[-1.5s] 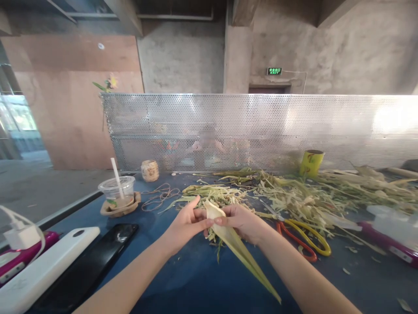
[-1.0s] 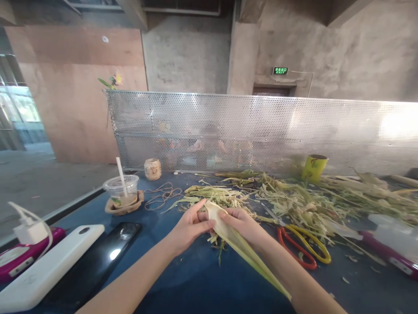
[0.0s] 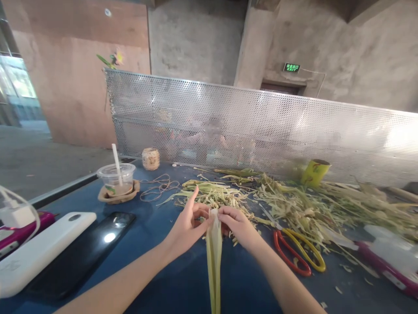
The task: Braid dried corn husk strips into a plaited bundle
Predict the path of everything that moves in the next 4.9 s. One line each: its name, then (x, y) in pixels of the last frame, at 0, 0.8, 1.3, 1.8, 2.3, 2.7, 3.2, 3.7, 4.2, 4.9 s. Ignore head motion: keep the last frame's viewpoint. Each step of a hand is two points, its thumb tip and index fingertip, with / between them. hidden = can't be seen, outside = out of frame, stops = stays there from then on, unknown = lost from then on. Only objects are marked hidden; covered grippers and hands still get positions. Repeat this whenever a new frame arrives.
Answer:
wide pale corn husk: (214, 253) (205, 262) (197, 264) (207, 257) (216, 262) (216, 259) (224, 253) (222, 244) (226, 252) (221, 245)
left hand: (212, 217)/(196, 187) (210, 221)/(202, 185) (210, 220)/(203, 184) (207, 210)/(194, 179) (210, 218)/(196, 185) (207, 216)/(194, 181) (206, 213)/(192, 181) (203, 209)/(190, 180) (208, 215)/(189, 183) (207, 216)/(189, 183)
right hand: (216, 217)/(218, 225) (215, 221)/(220, 233) (215, 224)/(218, 234) (210, 216)/(213, 228) (214, 219)/(215, 228) (215, 214)/(217, 224) (220, 222)/(224, 231) (209, 223)/(218, 231) (215, 213)/(218, 229) (217, 215)/(216, 223)

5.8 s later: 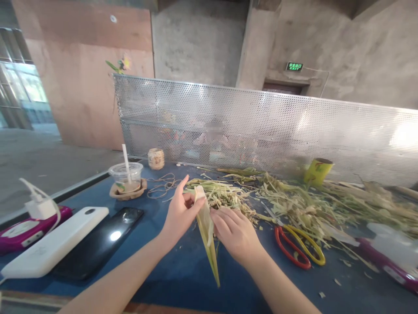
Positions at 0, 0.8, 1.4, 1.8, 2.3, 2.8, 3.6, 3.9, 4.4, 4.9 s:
wide pale corn husk: (207, 231) (188, 199) (200, 227) (204, 234) (207, 235) (203, 246) (214, 223) (213, 211) (214, 225) (205, 193)
bunch of corn husk strips: hidden (232, 312) (234, 243) (231, 267) stops
left hand: (205, 196)/(189, 175) (174, 175)/(162, 171) (201, 194)/(195, 176) (206, 199)/(202, 179) (206, 198)/(202, 179) (205, 203)/(196, 171) (200, 200)/(194, 171) (199, 194)/(186, 165) (202, 196)/(184, 166) (197, 192)/(175, 164)
right hand: (216, 222)/(207, 219) (234, 278)/(236, 293) (231, 191)/(230, 185) (216, 192)/(213, 182) (211, 190)/(206, 188) (209, 199)/(208, 204) (209, 196)/(210, 202) (207, 194)/(209, 198) (209, 193)/(210, 204) (206, 193)/(209, 199)

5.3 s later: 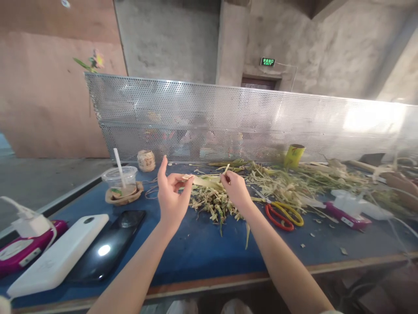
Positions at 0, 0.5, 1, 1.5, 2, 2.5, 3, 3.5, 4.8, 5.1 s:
wide pale corn husk: (208, 182) (187, 174) (204, 199) (211, 213) (205, 203) (194, 191) (203, 194) (195, 205) (201, 215) (196, 218)
left hand: (195, 179)/(166, 157) (174, 167)/(144, 154) (188, 175)/(172, 160) (203, 186)/(193, 164) (193, 185)/(176, 156) (185, 183)/(170, 149) (185, 180)/(163, 151) (188, 181)/(156, 148) (192, 180)/(154, 150) (192, 180)/(160, 150)
right hand: (222, 175)/(225, 185) (279, 185)/(280, 193) (266, 169)/(272, 173) (208, 181)/(212, 185) (197, 179)/(202, 185) (190, 180)/(197, 185) (187, 174)/(197, 178) (188, 176)/(198, 187) (197, 180)/(204, 189) (198, 180)/(205, 188)

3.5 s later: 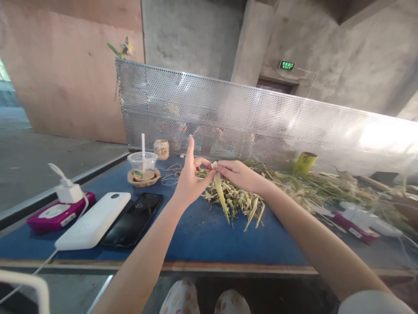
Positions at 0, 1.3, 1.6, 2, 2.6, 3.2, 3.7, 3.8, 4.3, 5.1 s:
wide pale corn husk: (221, 192) (225, 202) (220, 204) (226, 175) (223, 167) (226, 181) (226, 190) (229, 194) (232, 163) hidden
left hand: (215, 170)/(190, 136) (220, 169)/(187, 138) (220, 169)/(191, 138) (221, 175)/(192, 140) (210, 167)/(179, 138) (216, 164)/(191, 143) (215, 168)/(201, 156) (218, 170)/(204, 157) (205, 162)/(203, 159) (231, 193)/(234, 185)
right hand: (216, 166)/(223, 177) (221, 170)/(228, 180) (222, 170)/(229, 179) (228, 163)/(232, 171) (251, 165)/(253, 167) (267, 179)/(272, 188) (259, 186)/(258, 188) (249, 189)/(247, 190) (240, 171)/(237, 173) (266, 203)/(261, 201)

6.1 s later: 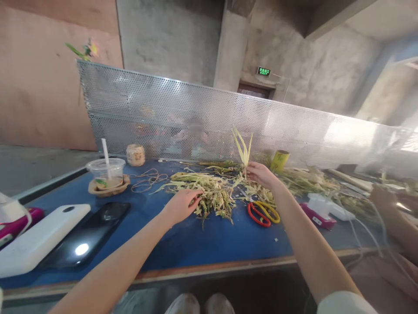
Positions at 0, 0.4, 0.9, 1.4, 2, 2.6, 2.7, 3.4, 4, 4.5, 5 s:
bunch of corn husk strips: (244, 155) (209, 216) (199, 210) (202, 210) (206, 213) (207, 214) (208, 215) (213, 214) (216, 215) stops
left hand: (200, 200)/(205, 194) (195, 180)/(200, 182) (203, 197)/(204, 190) (200, 193)/(196, 183) (204, 194)/(200, 185) (207, 196)/(201, 185) (207, 196)/(202, 186) (200, 186)/(196, 179) (199, 187)/(198, 181) (198, 189)/(193, 182) (199, 190)/(191, 180)
right hand: (244, 167)/(240, 171) (212, 184)/(206, 187) (204, 195)/(200, 185) (206, 191)/(207, 195) (204, 193)/(210, 200) (207, 191)/(208, 195) (207, 190)/(207, 193) (205, 192)/(206, 198) (206, 193)/(208, 199) (206, 197)/(205, 204) (209, 193)/(209, 200)

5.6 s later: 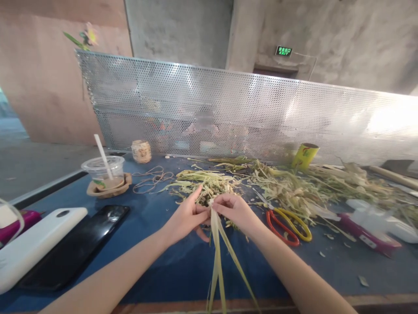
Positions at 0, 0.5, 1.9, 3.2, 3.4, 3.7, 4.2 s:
bunch of corn husk strips: (219, 244) (223, 242) (270, 209) (262, 210) (260, 212) (261, 213) (264, 219)
single narrow corn husk strip: hidden hidden hidden hidden hidden (200, 147) (212, 197)
left hand: (216, 211)/(199, 186) (213, 209)/(200, 183) (166, 179)/(156, 161) (206, 173)/(206, 168) (208, 170)/(208, 166) (200, 150)/(197, 138) (216, 191)/(212, 171)
right hand: (211, 205)/(214, 210) (210, 204)/(208, 192) (259, 180)/(259, 175) (249, 182)/(250, 178) (248, 182)/(250, 178) (248, 182)/(249, 178) (250, 183)/(247, 181)

